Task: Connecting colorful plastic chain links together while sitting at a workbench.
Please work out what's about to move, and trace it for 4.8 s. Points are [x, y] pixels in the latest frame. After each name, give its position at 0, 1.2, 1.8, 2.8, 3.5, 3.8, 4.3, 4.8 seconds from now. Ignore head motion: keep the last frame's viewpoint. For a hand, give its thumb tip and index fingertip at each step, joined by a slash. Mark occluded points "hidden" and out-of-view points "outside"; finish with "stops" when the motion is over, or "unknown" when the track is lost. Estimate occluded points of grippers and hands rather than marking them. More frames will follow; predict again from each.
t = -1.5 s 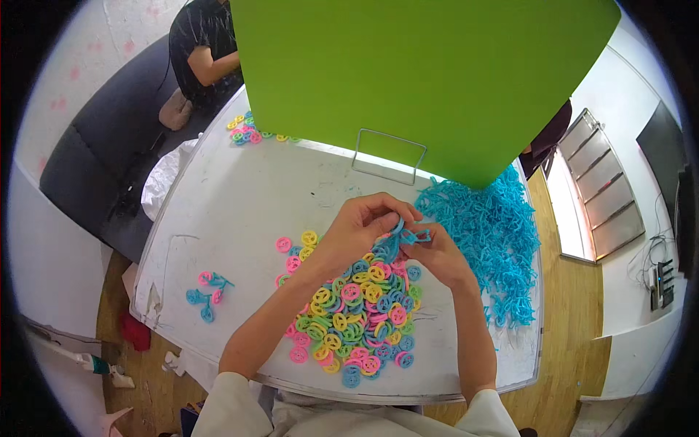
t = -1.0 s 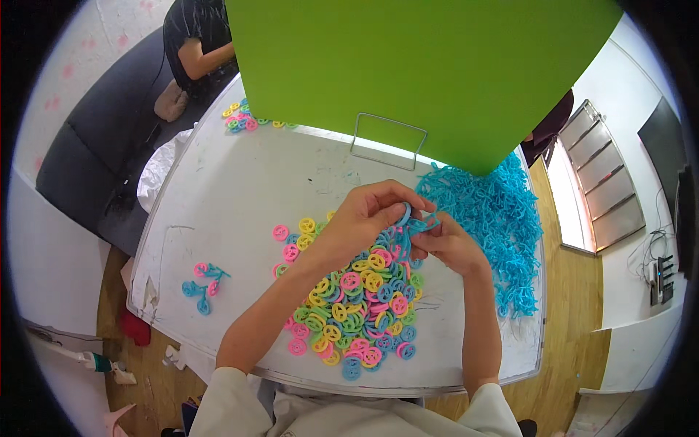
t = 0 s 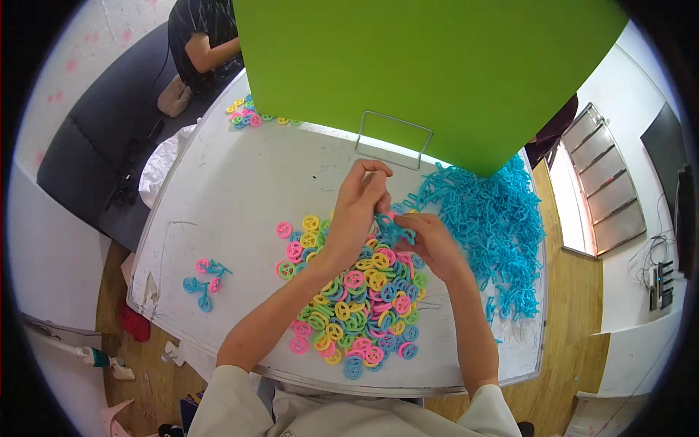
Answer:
turquoise plastic toy bicycle frame: [398, 232] hidden hidden hidden [407, 200] [420, 197] [414, 202] [416, 196]
blue plastic wheel: hidden hidden hidden [366, 207] [368, 189] [377, 183] [391, 198] [393, 196]
left hand: [380, 172]/[387, 181] [406, 241]/[437, 247] [417, 250]/[443, 253] [379, 182]/[392, 170] [382, 188]/[385, 172] [385, 189]/[386, 179] [388, 195]/[385, 192] [390, 195]/[388, 189]
right hand: [399, 222]/[387, 223] [404, 228]/[393, 221] [424, 244]/[388, 229] [408, 214]/[416, 204] [408, 206]/[399, 195] [412, 202]/[408, 195] [406, 207]/[406, 197] [407, 208]/[412, 190]

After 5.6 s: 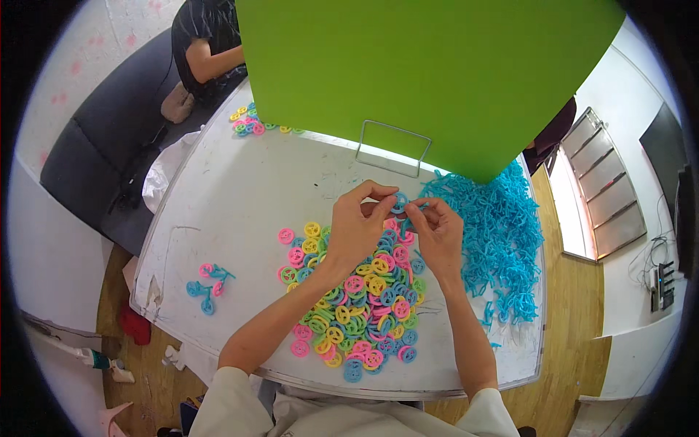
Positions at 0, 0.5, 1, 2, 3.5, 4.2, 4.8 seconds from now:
turquoise plastic toy bicycle frame: [414, 208] [411, 211] [414, 208] [405, 214] [409, 216] [356, 179] [282, 228]
blue plastic wheel: [399, 203] [395, 205] hidden hidden [409, 231] [355, 190] [281, 243]
blue plastic wheel: hidden hidden hidden [381, 207] [399, 209] [353, 173] [274, 224]
left hand: [392, 199]/[396, 192] [389, 201]/[391, 195] [378, 230]/[374, 225] [385, 207]/[388, 205] [383, 209]/[398, 197] [334, 166]/[342, 164] [232, 223]/[233, 210]
right hand: [409, 208]/[411, 206] [408, 212]/[414, 207] [409, 220]/[408, 203] [408, 218]/[410, 213] [411, 208]/[403, 218] [425, 210]/[423, 208] [431, 218]/[429, 204]

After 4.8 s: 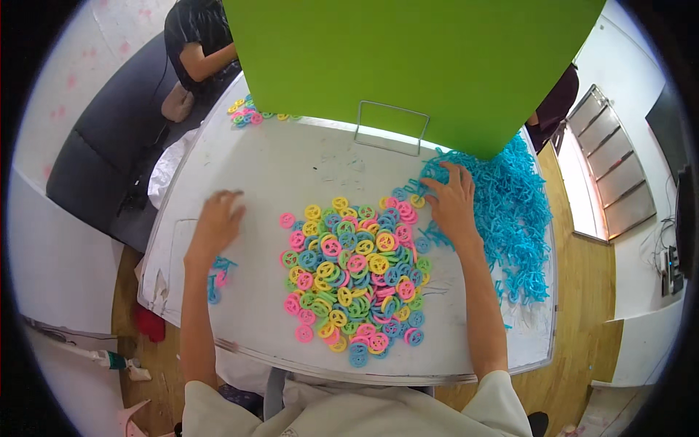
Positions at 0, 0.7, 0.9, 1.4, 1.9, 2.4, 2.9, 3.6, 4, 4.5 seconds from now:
turquoise plastic toy bicycle frame: [278, 213] [225, 261] stops
blue plastic wheel: [278, 227] [227, 276] [227, 276] [227, 276] hidden hidden hidden hidden hidden hidden
blue plastic wheel: [268, 209] [214, 258] stops
turquoise plastic toy bicycle frame: hidden hidden hidden [432, 235] [409, 248] [412, 243] [414, 248] [413, 249] [410, 241] [442, 234]
blue plastic wheel: hidden hidden hidden [399, 246] [385, 244] [393, 244] [397, 250] [397, 249] [396, 244] [432, 251]
left hand: [233, 214]/[234, 200] [352, 241]/[356, 226] [356, 242]/[358, 229] [395, 242]/[395, 234] [389, 246]/[386, 243] [385, 246]/[392, 238] [381, 250]/[395, 240] [375, 253]/[392, 237] [378, 251]/[386, 238] [392, 277]/[392, 258]
right hand: [433, 196]/[430, 181] [475, 181]/[479, 176] [466, 196]/[466, 191] [443, 230]/[432, 216] [409, 250]/[409, 240] [413, 245]/[411, 244] [411, 251]/[408, 253] [408, 248]/[404, 254] [405, 247]/[407, 236] [445, 236]/[441, 219]

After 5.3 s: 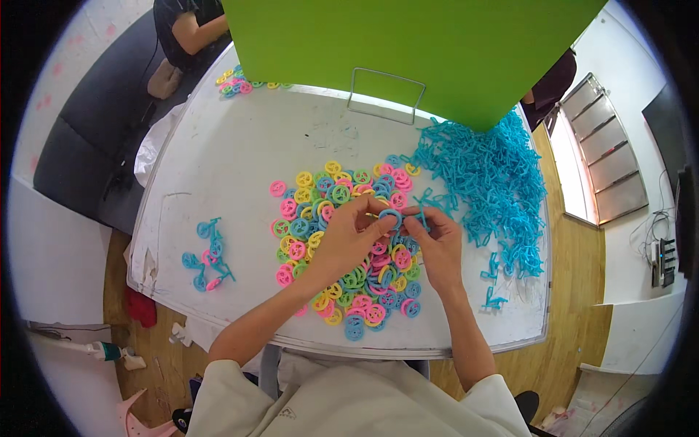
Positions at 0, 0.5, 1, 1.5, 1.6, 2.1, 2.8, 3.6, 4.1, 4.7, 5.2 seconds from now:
turquoise plastic toy bicycle frame: [416, 217] [407, 219] [408, 217] [405, 218] [405, 219] [353, 199] [289, 218] [231, 237] stops
blue plastic wheel: [390, 219] [382, 217] [391, 214] [389, 212] [388, 213] [343, 193] hidden hidden hidden hidden hidden
turquoise plastic toy bicycle frame: hidden hidden hidden hidden hidden hidden hidden [450, 215] [436, 207] [428, 211] [437, 206]
yellow plastic wheel: hidden hidden hidden hidden hidden hidden hidden [387, 195] [412, 203] [405, 203] [416, 201]
left hand: [393, 219]/[390, 215] [382, 219]/[381, 212] [383, 211]/[391, 198] [381, 213]/[387, 199] [380, 213]/[386, 199] [332, 179]/[343, 173] [255, 200]/[261, 188] [391, 197]/[388, 185] [414, 198]/[409, 197] [405, 190]/[410, 200] [415, 192]/[413, 195]
right hand: [406, 219]/[404, 208] [393, 225]/[393, 212] [402, 225]/[404, 213] [399, 221]/[402, 215] [398, 222]/[402, 217] [417, 216]/[418, 201] [473, 196]/[476, 193] [445, 201]/[444, 201] [416, 219]/[437, 196] [422, 236]/[430, 198] [429, 216]/[431, 204]

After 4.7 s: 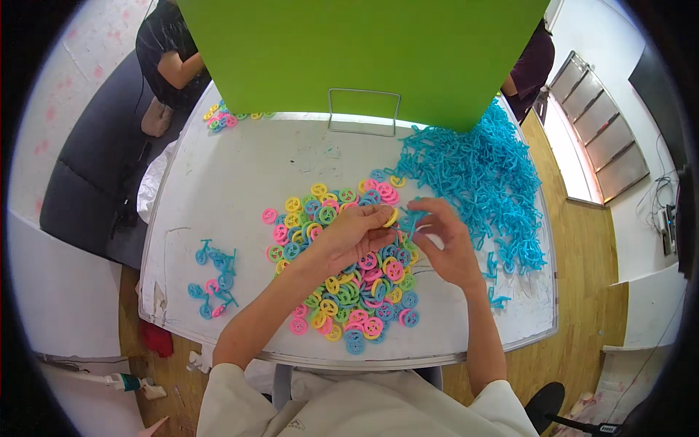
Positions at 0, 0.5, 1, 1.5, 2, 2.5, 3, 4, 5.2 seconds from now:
turquoise plastic toy bicycle frame: [412, 221] [422, 215] [416, 224] [422, 214] [418, 219] [417, 220] [417, 223] [409, 228] [403, 233]
yellow plastic wheel: [390, 216] [399, 212] [396, 216] [400, 214] [401, 215] [401, 217] [400, 219] hidden [401, 259]
yellow plastic wheel: hidden hidden hidden hidden hidden hidden hidden [371, 221] [383, 233]
left hand: [387, 203]/[394, 212] [397, 204]/[397, 207] [395, 212]/[390, 210] [400, 210]/[398, 205] [397, 207]/[403, 200] [397, 211]/[403, 203] [396, 215]/[402, 209] [370, 218]/[368, 216] [364, 234]/[379, 221]
right hand: [409, 246]/[412, 208] [415, 225]/[416, 214] [409, 225]/[406, 237] [413, 222]/[415, 207] [412, 228]/[416, 214] [413, 224]/[415, 218] [409, 226]/[414, 221] [406, 237]/[409, 224] [398, 237]/[391, 235]

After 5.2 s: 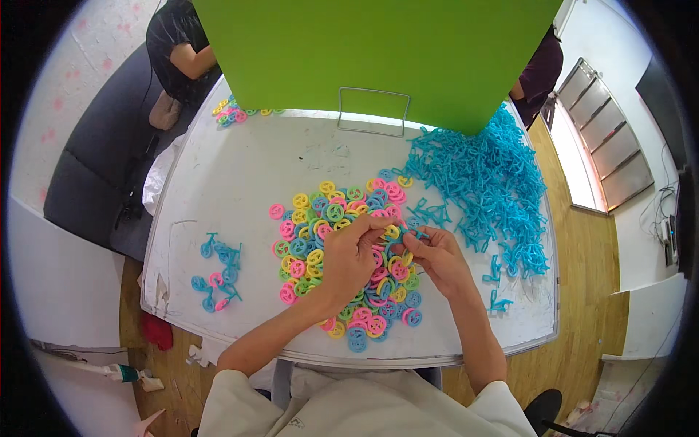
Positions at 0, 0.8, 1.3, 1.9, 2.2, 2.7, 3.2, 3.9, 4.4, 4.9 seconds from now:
turquoise plastic toy bicycle frame: [411, 233] [386, 240] [230, 263] stops
yellow plastic wheel: [407, 258] [292, 276] [230, 283] stops
yellow plastic wheel: [391, 232] hidden hidden [219, 280] [219, 280] [219, 280] hidden hidden hidden hidden
turquoise plastic toy bicycle frame: [422, 210] [422, 210] [431, 208] [432, 200] [419, 207] [425, 213] [430, 216] [417, 222] [411, 227] [416, 223]
yellow plastic wheel: hidden hidden hidden [376, 213] [395, 197] [405, 200] [400, 212] [394, 218] stops
left hand: [372, 232]/[387, 220] [362, 230]/[369, 221] [206, 246]/[207, 239] [376, 220]/[373, 210] [399, 199]/[398, 189] [401, 196]/[408, 195] [402, 211]/[404, 211] [392, 220]/[391, 216] [391, 219]/[396, 207] [390, 222]/[396, 204]
right hand: [405, 237]/[398, 234] [404, 235]/[403, 232] [439, 218]/[445, 207] [448, 207]/[446, 194] [432, 217]/[429, 201] [418, 224]/[418, 205] [421, 219]/[420, 211] [413, 223]/[419, 201] [408, 229]/[410, 215] [407, 226]/[410, 220]

